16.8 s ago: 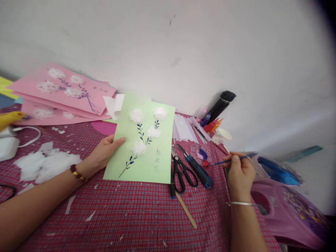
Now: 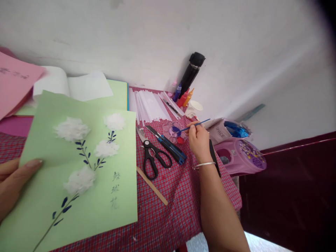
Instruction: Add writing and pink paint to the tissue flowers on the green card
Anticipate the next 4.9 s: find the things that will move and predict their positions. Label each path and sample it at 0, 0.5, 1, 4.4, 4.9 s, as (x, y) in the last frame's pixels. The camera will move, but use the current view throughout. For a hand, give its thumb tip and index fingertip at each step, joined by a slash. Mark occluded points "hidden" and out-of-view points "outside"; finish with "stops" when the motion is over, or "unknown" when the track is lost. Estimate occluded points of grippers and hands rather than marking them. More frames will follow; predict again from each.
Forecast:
green card with tissue flowers: hidden hidden (90, 171) hidden (81, 198)
blue paintbrush: (193, 125) (198, 124) (199, 127) (195, 143) (160, 128)
right hand: (193, 126)/(187, 128) (199, 124)/(194, 125) (202, 126)/(200, 126) (209, 143)/(205, 147) (172, 128)/(168, 130)

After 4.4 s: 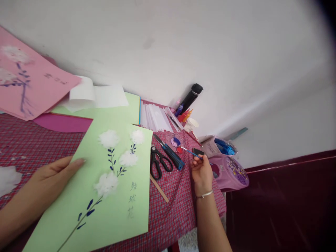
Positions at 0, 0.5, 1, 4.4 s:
green card with tissue flowers: hidden (106, 186) (104, 187) (114, 182)
blue paintbrush: (192, 153) (169, 138) (165, 139) (197, 147)
right hand: (203, 154)/(200, 157) (178, 139)/(175, 140) (175, 141)/(172, 142) (196, 142)/(190, 145)

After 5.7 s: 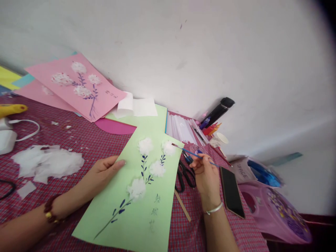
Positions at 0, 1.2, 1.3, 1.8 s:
left hand: (128, 163)/(129, 167) (126, 161)/(128, 164) (126, 161)/(128, 164) (124, 160)/(127, 160)

